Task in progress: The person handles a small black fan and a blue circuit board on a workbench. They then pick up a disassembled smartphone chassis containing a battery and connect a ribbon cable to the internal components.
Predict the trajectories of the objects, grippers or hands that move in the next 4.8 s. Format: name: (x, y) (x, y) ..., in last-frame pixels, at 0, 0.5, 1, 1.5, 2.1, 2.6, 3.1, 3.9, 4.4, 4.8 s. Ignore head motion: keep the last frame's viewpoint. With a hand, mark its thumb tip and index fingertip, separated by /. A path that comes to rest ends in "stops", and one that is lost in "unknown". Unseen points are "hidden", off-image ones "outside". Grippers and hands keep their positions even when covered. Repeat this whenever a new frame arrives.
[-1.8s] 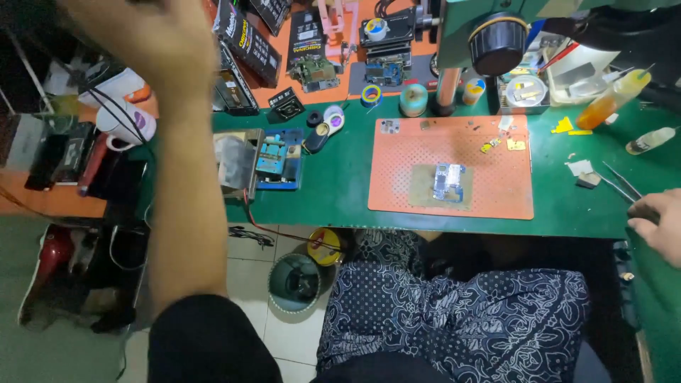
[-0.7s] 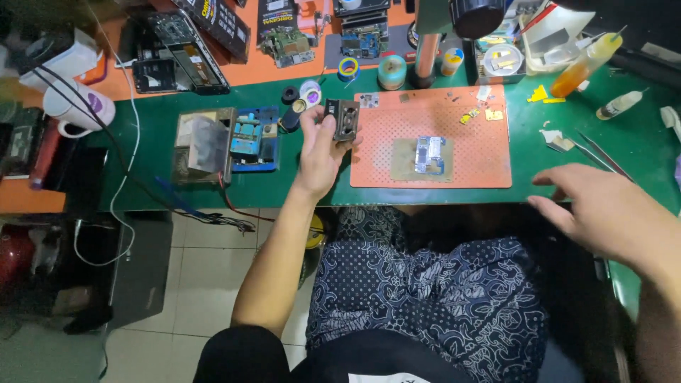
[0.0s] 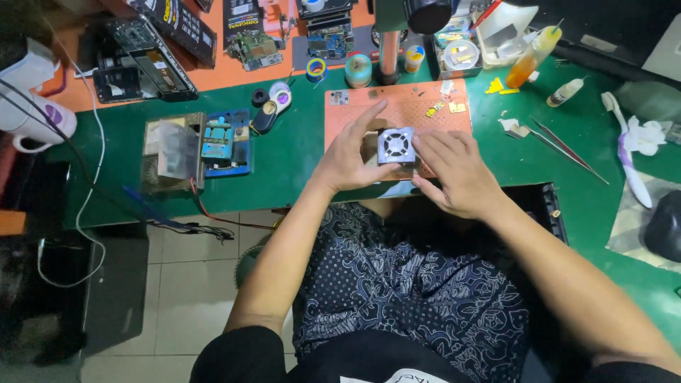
left hand: (401, 169)/(386, 104) (405, 170)/(393, 122) (397, 156)/(378, 106) (390, 156)/(374, 106) (393, 164)/(386, 115) (397, 163)/(386, 107) (399, 158)/(385, 99) (403, 166)/(389, 108) stops
right hand: (410, 180)/(412, 139) (420, 173)/(426, 134) (438, 154)/(439, 121) (425, 162)/(429, 129) (397, 167)/(398, 127) (407, 159)/(406, 121) (409, 157)/(408, 120) (414, 161)/(412, 123) stops

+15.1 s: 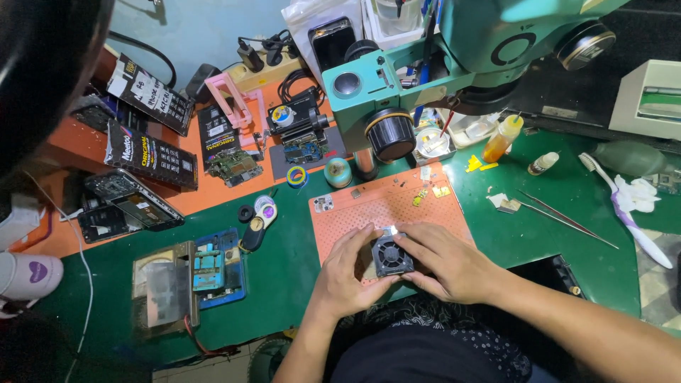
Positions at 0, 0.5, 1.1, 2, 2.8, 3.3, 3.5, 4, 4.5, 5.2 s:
right hand: (406, 277)/(396, 239) (399, 272)/(391, 237) (400, 271)/(391, 236) (401, 269)/(392, 236) (400, 269)/(392, 235) (401, 269)/(392, 235) (401, 270)/(393, 234) (400, 269)/(392, 234) (494, 309)/(428, 243) (559, 291)/(472, 285)

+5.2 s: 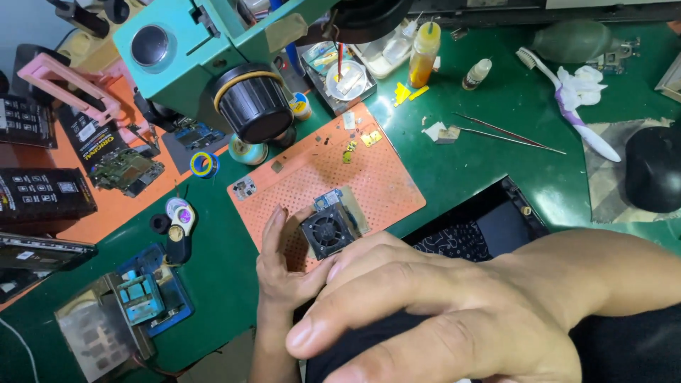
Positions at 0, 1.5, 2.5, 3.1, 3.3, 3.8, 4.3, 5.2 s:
small black cooling fan: (329, 231) (315, 237) stops
left hand: (337, 257)/(279, 211) (330, 256)/(273, 214) (330, 258)/(275, 217) (331, 258)/(277, 216) (331, 259)/(277, 216) (331, 258)/(278, 216) (331, 259)/(276, 213) (324, 259)/(278, 212)
right hand: outside/(349, 382) (335, 261)/(314, 215) stops

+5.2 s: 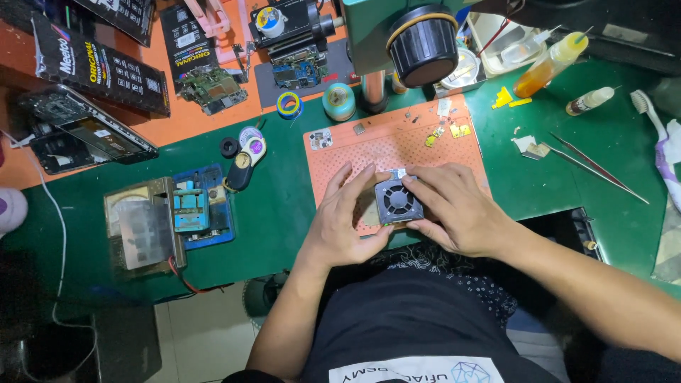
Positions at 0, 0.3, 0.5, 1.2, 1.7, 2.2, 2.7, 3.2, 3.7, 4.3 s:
small black cooling fan: (399, 201) (399, 201) (399, 201) (399, 201) (399, 201) (399, 201) (399, 202) (400, 204) (397, 209) (172, 144)

